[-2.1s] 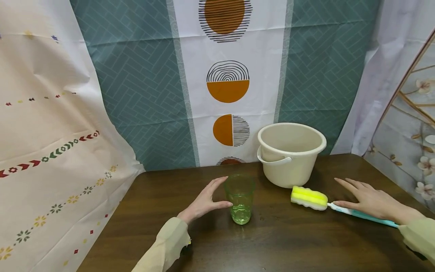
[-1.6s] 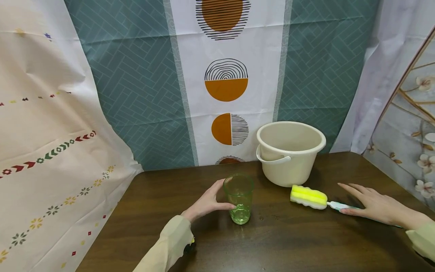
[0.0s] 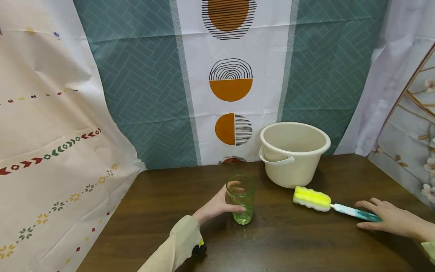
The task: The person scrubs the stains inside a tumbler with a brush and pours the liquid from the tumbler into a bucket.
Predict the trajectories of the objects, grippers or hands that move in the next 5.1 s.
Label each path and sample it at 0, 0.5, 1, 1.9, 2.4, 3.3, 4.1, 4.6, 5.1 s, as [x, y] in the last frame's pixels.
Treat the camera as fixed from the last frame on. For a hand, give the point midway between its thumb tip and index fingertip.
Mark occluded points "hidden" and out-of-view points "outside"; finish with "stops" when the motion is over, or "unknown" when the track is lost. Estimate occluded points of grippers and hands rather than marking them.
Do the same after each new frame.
green transparent tumbler: [241, 199] [240, 199] [236, 198] [236, 197] [234, 199] [232, 201] [234, 202] stops
yellow sponge brush with teal and white handle: [341, 209] [341, 209] [341, 208] [338, 199] [335, 198] [320, 186] [304, 186] [296, 189] [290, 191]
right hand: [356, 216] [358, 220] [358, 220] [357, 205] [354, 202] [340, 190] [323, 188] [316, 189] [310, 189]

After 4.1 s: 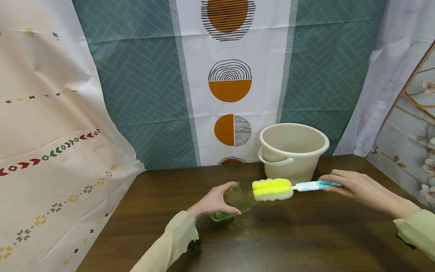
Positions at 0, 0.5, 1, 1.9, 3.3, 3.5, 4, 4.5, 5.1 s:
yellow sponge brush with teal and white handle: [303, 187] [296, 190] [290, 192] [276, 193] [264, 197] [262, 199] [261, 196] [260, 197] [257, 199]
right hand: [322, 189] [315, 189] [309, 189] [294, 190] [279, 195] [278, 197] [277, 193] [274, 195] [272, 197]

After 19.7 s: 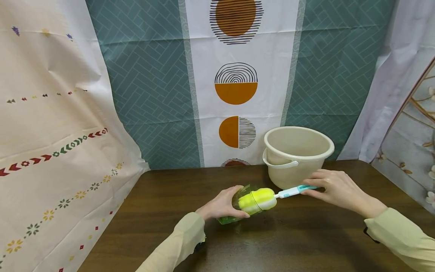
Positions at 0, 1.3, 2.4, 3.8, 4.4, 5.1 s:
yellow sponge brush with teal and white handle: [284, 194] [294, 188] [289, 186] [278, 197] [269, 197] [265, 201]
right hand: [302, 191] [312, 185] [309, 184] [295, 195] [284, 195] [279, 200]

